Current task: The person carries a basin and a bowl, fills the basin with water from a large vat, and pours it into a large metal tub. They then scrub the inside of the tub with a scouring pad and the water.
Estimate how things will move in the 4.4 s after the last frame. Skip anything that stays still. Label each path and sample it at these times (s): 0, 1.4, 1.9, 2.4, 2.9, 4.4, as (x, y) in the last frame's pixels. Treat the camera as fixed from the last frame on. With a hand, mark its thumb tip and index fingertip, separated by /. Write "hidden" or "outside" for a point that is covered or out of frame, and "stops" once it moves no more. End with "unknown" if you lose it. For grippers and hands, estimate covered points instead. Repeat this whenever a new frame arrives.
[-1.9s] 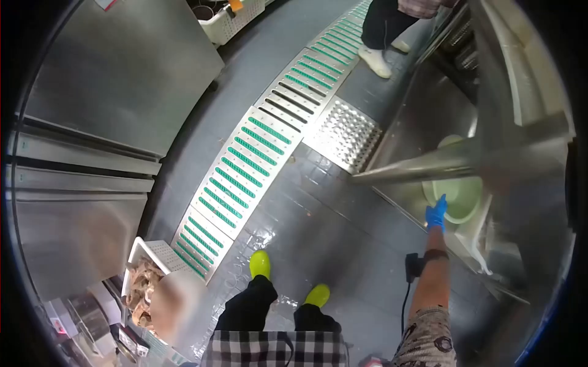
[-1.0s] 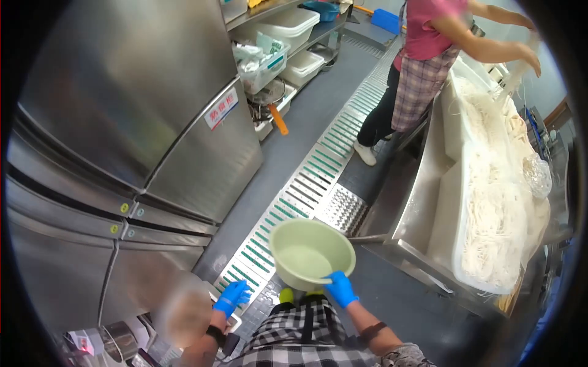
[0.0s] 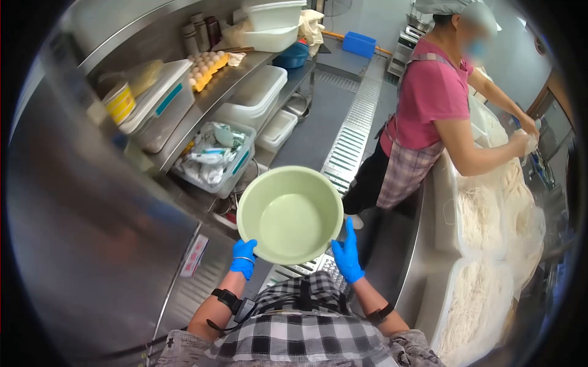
light green plastic basin: (290, 216) (364, 97) (350, 104) (340, 117) (341, 123) (374, 110)
stainless steel bowl: hidden (307, 109) (307, 109) (307, 109) (309, 116) (340, 71)
left hand: (255, 241)/(255, 234) (328, 87)/(327, 90) (315, 108)/(315, 113) (299, 120)/(300, 124) (305, 131)/(302, 132) (325, 79)/(323, 79)
right hand: (336, 243)/(349, 220) (371, 106)/(369, 109) (358, 109)/(357, 111) (351, 118)/(351, 121) (352, 123)/(352, 125) (379, 110)/(379, 114)

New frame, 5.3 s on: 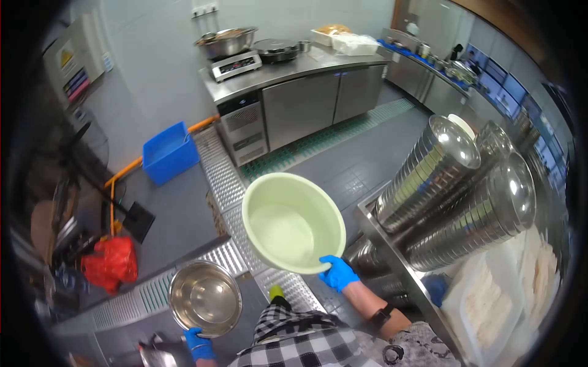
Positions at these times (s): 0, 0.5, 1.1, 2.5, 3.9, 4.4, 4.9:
light green plastic basin: (293, 223) (328, 147) (364, 125) (464, 131) (453, 175) (501, 157) (523, 165)
stainless steel bowl: (205, 299) (230, 174) (290, 105) (436, 109) (435, 198) stops
left hand: (197, 329)/(194, 321) (210, 198)/(209, 190) (269, 113)/(271, 111) (421, 104)/(423, 105) (446, 151)/(445, 152) (500, 137)/(498, 141) (528, 158)/(528, 159)
right hand: (322, 257)/(320, 255) (334, 177)/(332, 179) (363, 143)/(363, 144) (454, 132)/(453, 134) (450, 158)/(447, 163) (497, 154)/(496, 157) (524, 173)/(525, 179)

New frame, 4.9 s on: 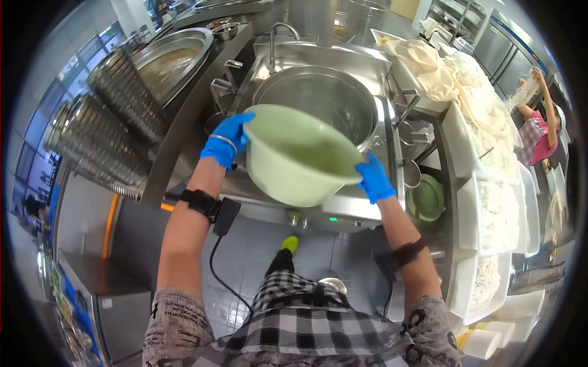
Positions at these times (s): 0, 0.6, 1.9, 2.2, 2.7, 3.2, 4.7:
light green plastic basin: (301, 156) (303, 117) (326, 104) (346, 148) (372, 318) (337, 343) (324, 336)
left hand: (252, 118)/(252, 121) (291, 66)/(287, 67) (278, 83)/(280, 80) (282, 110)/(288, 102) (347, 297)/(355, 285) (334, 327)/(336, 323) (329, 280)/(332, 278)
right hand: (356, 163)/(359, 155) (341, 148)/(340, 148) (365, 124)/(384, 116) (389, 192)/(418, 183) (385, 361)/(385, 353) outside/(330, 365) (320, 309)/(321, 309)

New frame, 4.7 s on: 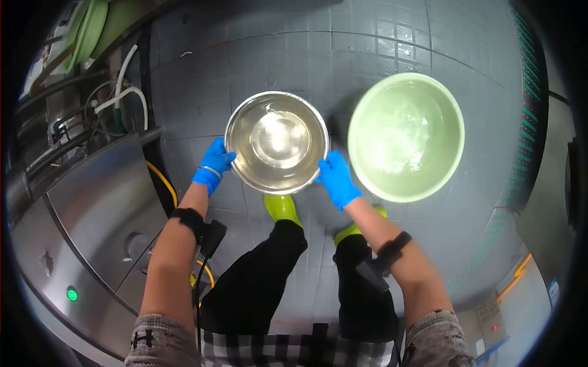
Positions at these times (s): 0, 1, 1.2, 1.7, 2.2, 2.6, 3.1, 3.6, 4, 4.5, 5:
light green plastic basin: (406, 138) (406, 138) (406, 138) (406, 138) (406, 138) (406, 138) (407, 137) (404, 136) (405, 137) (413, 142) (525, 313)
stainless steel bowl: (277, 142) (353, 185) (352, 185) (326, 184) (305, 166) (288, 108) (244, 30) (301, 44) (355, 40) (379, 30) (379, 30)
left hand: (235, 154)/(233, 142) (292, 181)/(299, 162) (293, 180)/(299, 162) (267, 181)/(274, 162) (258, 169)/(257, 158) (254, 130)/(249, 127) (243, 65)/(243, 63) (309, 82)/(313, 80) (352, 76)/(354, 83) (383, 79)/(388, 82) (542, 274)/(538, 264)
right hand: (320, 163)/(319, 161) (380, 211)/(375, 209) (379, 210)/(373, 209) (357, 211)/(353, 211) (340, 198)/(337, 195) (353, 195)/(349, 184) (444, 181)/(434, 177) (439, 178)/(432, 174) (431, 182)/(432, 175) (456, 183)/(446, 172) (527, 320)/(524, 302)

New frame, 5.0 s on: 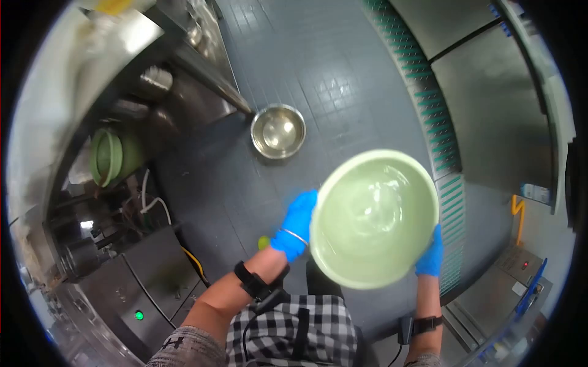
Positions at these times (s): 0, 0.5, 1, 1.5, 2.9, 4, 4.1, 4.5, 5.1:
light green plastic basin: (374, 218) (522, 274) (566, 161) hidden hidden hidden hidden hidden hidden
left hand: (311, 195)/(319, 194) (496, 226)/(484, 230) (544, 93)/(535, 101) unknown
right hand: (439, 228)/(426, 220) (542, 268)/(530, 259) unknown

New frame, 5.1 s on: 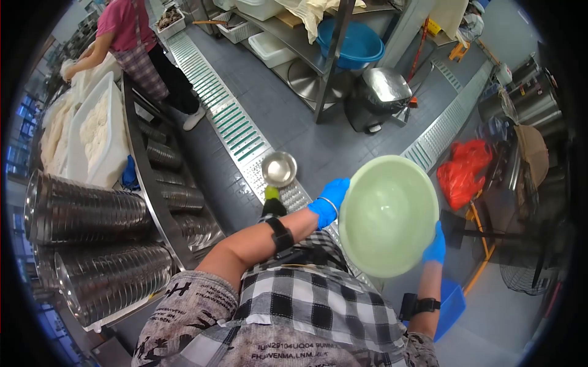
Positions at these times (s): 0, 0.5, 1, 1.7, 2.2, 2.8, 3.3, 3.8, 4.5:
light green plastic basin: (389, 216) (385, 183) (382, 161) (411, 207) (416, 232) (400, 238) stops
left hand: (349, 184)/(351, 189) (353, 146)/(353, 152) (363, 115)/(367, 122) (415, 160)/(414, 167) (427, 199)/(423, 201) (415, 217)/(411, 217) (415, 208)/(414, 207) (424, 228)/(420, 225) (449, 304)/(446, 302)
right hand: (439, 222)/(428, 218) (435, 197)/(425, 195) (421, 198)/(414, 193) (428, 249)/(420, 243) (417, 268)/(414, 262) (393, 263)/(391, 259) (370, 278)/(367, 278) (329, 314)/(327, 311) (401, 346)/(399, 344)

